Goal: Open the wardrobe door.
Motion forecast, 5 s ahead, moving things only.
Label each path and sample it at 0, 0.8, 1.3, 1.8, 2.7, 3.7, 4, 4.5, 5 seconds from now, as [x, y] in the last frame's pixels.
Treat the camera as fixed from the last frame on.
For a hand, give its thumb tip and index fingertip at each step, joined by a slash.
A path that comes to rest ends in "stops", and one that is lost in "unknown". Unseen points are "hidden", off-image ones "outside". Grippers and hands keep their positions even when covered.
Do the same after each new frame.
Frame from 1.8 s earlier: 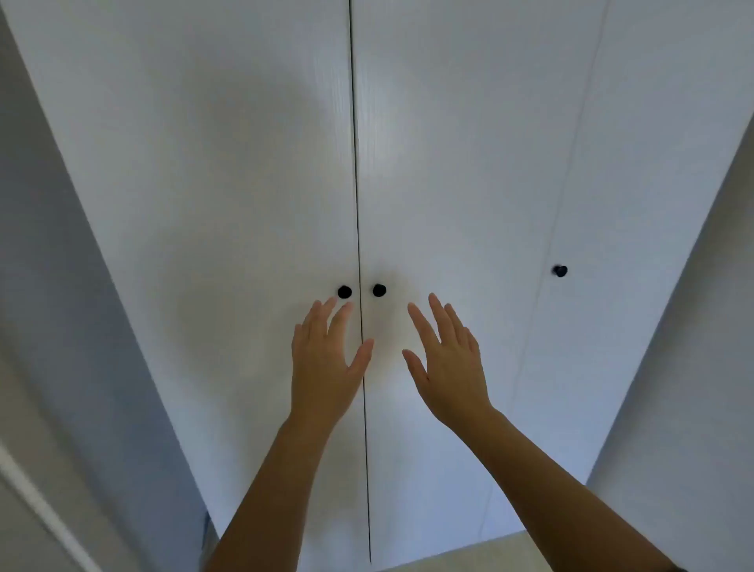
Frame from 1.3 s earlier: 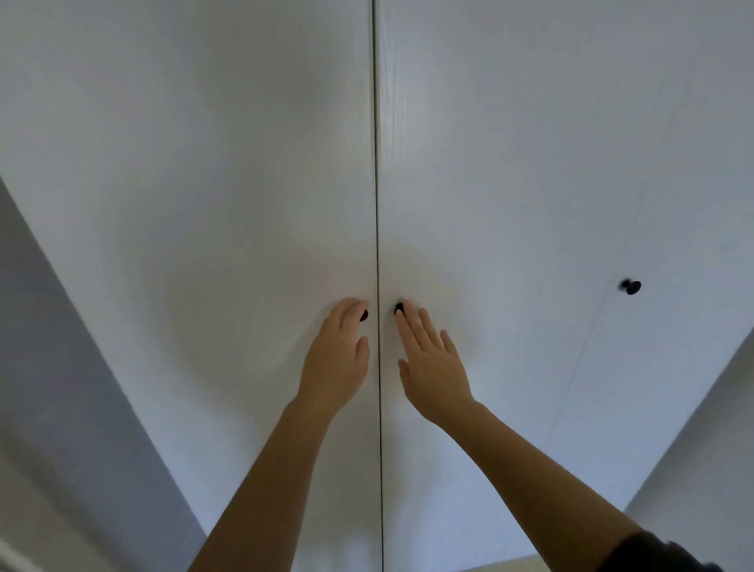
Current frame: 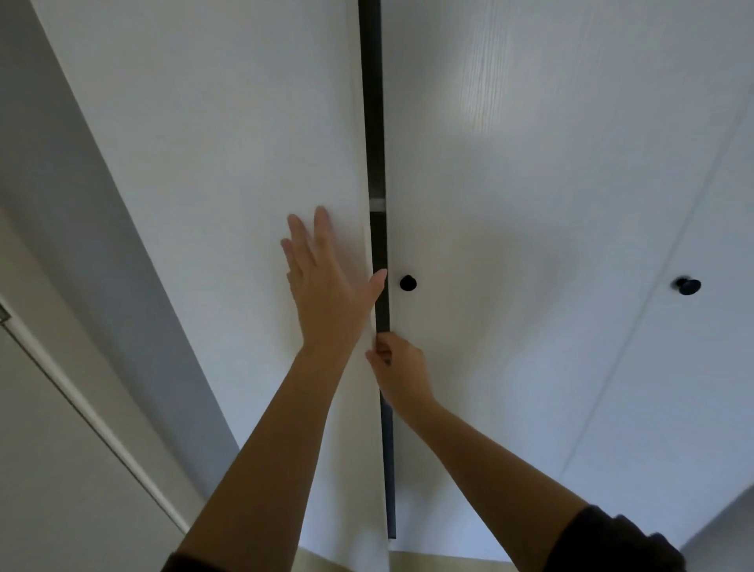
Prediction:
white wardrobe door: [247, 259] [244, 275] [188, 292] [172, 277] [166, 279] [219, 423] stops
white wardrobe door: [524, 271] [524, 271] [524, 271] [524, 271] [524, 271] [524, 271] [524, 271] [516, 277] [510, 310]
left hand: [384, 268]/[316, 213] [232, 362]/[126, 268] outside outside outside [282, 376]/[263, 331] [364, 321]/[350, 286] [395, 315]/[387, 319] [409, 370]/[394, 367]
right hand: [368, 348]/[367, 345] [234, 473]/[249, 459] [19, 562]/[50, 525] outside outside/[13, 474] [384, 347]/[393, 323] [401, 287]/[410, 268] [406, 285]/[393, 280] [421, 328]/[405, 328]

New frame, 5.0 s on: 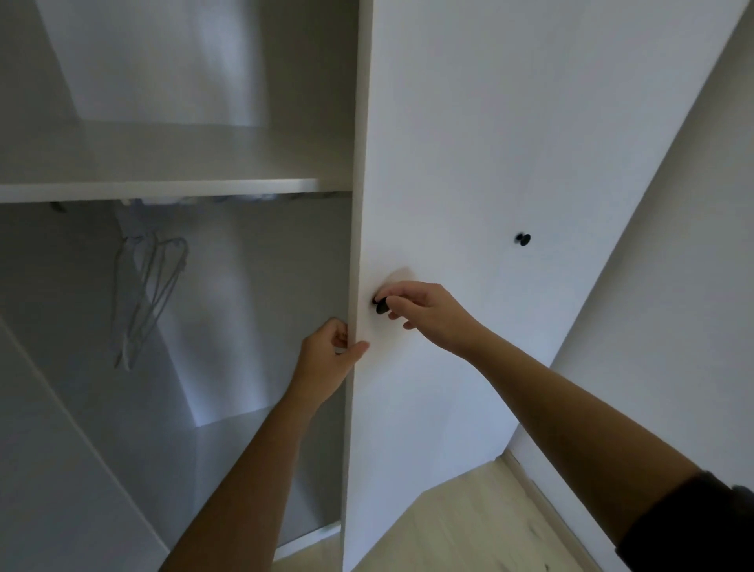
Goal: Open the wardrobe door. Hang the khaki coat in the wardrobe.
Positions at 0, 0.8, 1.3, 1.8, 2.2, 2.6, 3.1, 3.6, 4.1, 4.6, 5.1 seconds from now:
white wardrobe door: [436, 271] [559, 300] [628, 285] [667, 281] [668, 303] [753, 557] hidden hidden hidden hidden hidden
left hand: [367, 342]/[354, 343] [583, 440]/[563, 402] [704, 427]/[647, 346] [720, 405]/[660, 343] [725, 463]/[671, 390] outside unknown
right hand: [388, 296]/[374, 299] [586, 369]/[599, 361] [714, 365]/[707, 368] [740, 351]/[717, 340] outside outside unknown

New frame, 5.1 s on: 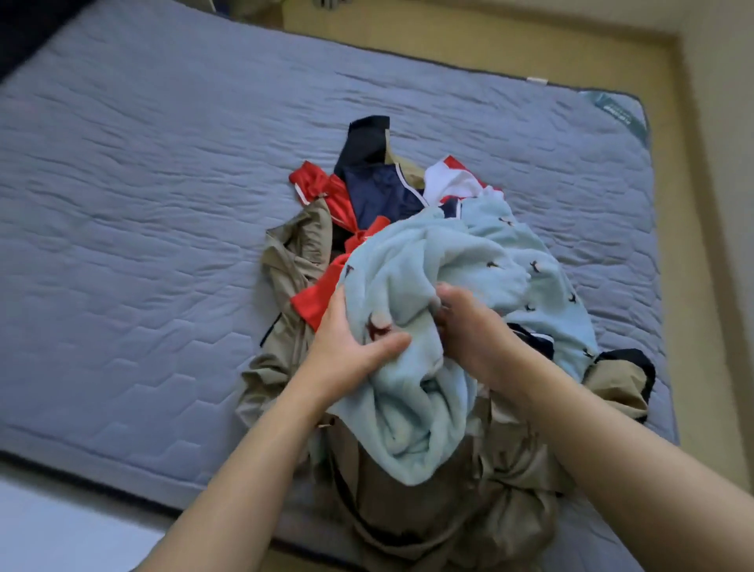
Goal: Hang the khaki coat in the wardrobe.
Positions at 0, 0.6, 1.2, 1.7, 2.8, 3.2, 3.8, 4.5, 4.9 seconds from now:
light blue patterned fleece garment: [406, 330] [90, 334] [147, 356] stops
khaki coat: [436, 495] [436, 495] [436, 495] [449, 446] [473, 446] [467, 465] outside hidden hidden
left hand: [407, 334]/[374, 274] [82, 341]/[47, 298] [392, 360]/[386, 322] [442, 390]/[437, 379] [473, 456]/[455, 411] [490, 440]/[484, 434] outside unknown
right hand: [424, 296]/[406, 303] [168, 324]/[177, 298] [479, 329]/[477, 313] [502, 400]/[508, 388] [546, 394]/[557, 403] [562, 459]/[543, 414] [751, 401]/[705, 387] unknown

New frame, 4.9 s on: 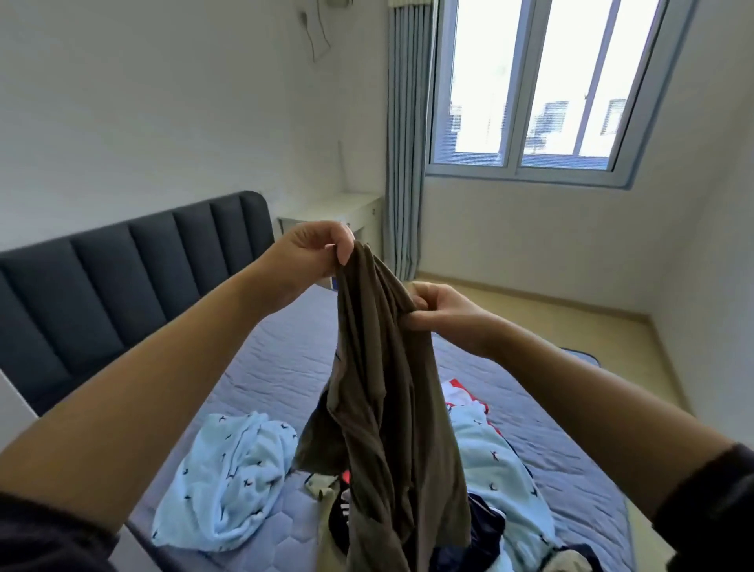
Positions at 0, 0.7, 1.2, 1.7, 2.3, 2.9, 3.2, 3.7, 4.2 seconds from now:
khaki coat: [389, 425] [439, 416] [444, 405] [404, 404] [392, 512] [445, 481] [450, 484] [444, 497] [448, 498]
left hand: [349, 256]/[349, 264] [370, 257]/[371, 245] [269, 238]/[276, 232] [321, 277]/[325, 281] [372, 329]/[383, 339] [430, 393]/[422, 385] [416, 500]/[421, 504] [432, 567]/[426, 566] [406, 530]/[403, 527]
right hand: [399, 326]/[408, 317] [512, 243]/[542, 253] [591, 262]/[576, 256] [570, 304]/[555, 308] [489, 349]/[485, 357] [476, 400]/[487, 387] [461, 509]/[460, 507] outside outside

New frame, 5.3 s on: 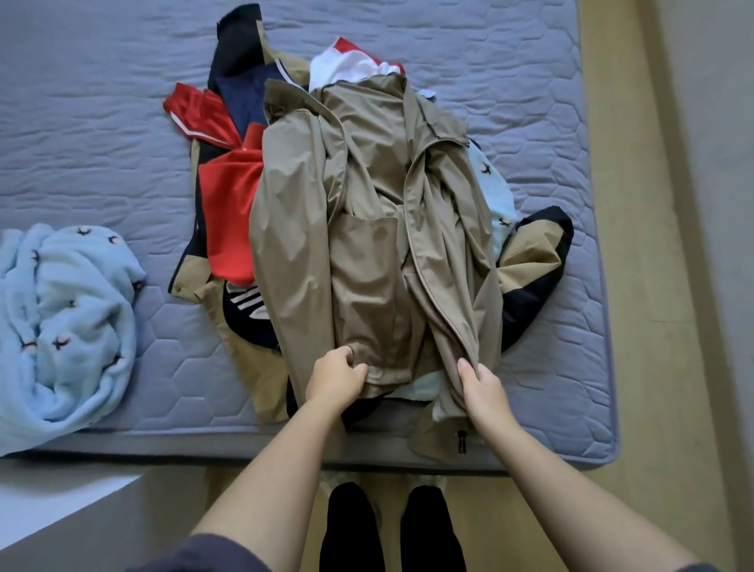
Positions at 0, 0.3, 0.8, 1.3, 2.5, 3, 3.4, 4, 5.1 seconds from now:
khaki coat: [379, 248] [372, 250] [359, 254] [362, 271] [353, 274] [360, 268] [358, 267] [365, 271] [355, 307]
left hand: [358, 363]/[351, 372] [250, 422]/[248, 434] [270, 433]/[278, 433] [293, 403]/[285, 400] [255, 402]/[257, 396] [219, 364]/[229, 351] [328, 412]/[339, 390] [338, 431]/[337, 428] [381, 400]/[380, 400]
right hand: [461, 358]/[454, 379] [444, 362]/[437, 383] [400, 414]/[385, 405] [396, 441]/[385, 425] [333, 392]/[322, 383] [394, 405]/[395, 406] [382, 384]/[389, 399] [422, 404]/[403, 409] [404, 441]/[416, 430]

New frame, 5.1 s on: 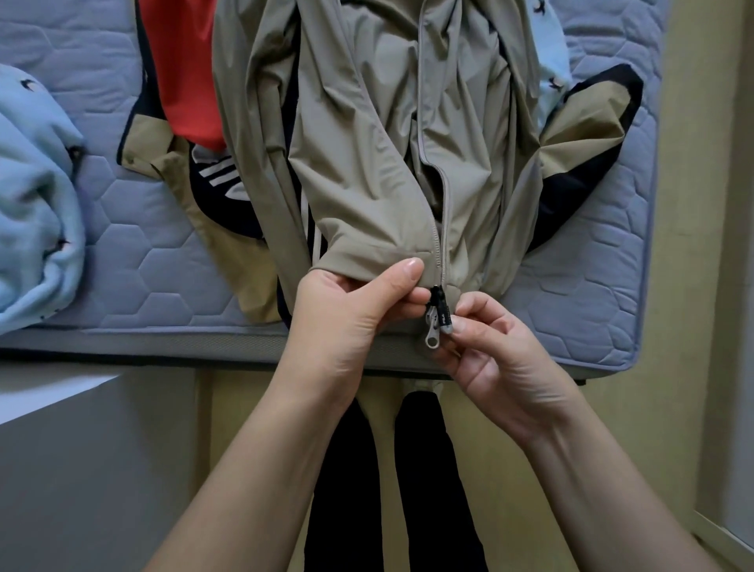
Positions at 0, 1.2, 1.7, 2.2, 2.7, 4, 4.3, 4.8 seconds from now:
khaki coat: [383, 130] [388, 138] [391, 140] [382, 122] [379, 105] [374, 79] [382, 86] [390, 78]
left hand: [420, 269]/[416, 270] [431, 272]/[429, 279] [441, 298]/[433, 297] [434, 268]/[425, 301] [414, 262]/[408, 299] [402, 239]/[365, 215] [378, 249]/[368, 259] [374, 246]/[357, 253]
right hand: [446, 328]/[465, 313] [466, 333]/[487, 318] [473, 316]/[491, 309] [448, 314]/[462, 303] [430, 287]/[424, 275] [429, 150]/[429, 157] [435, 75]/[441, 84] [455, 23]/[459, 37]

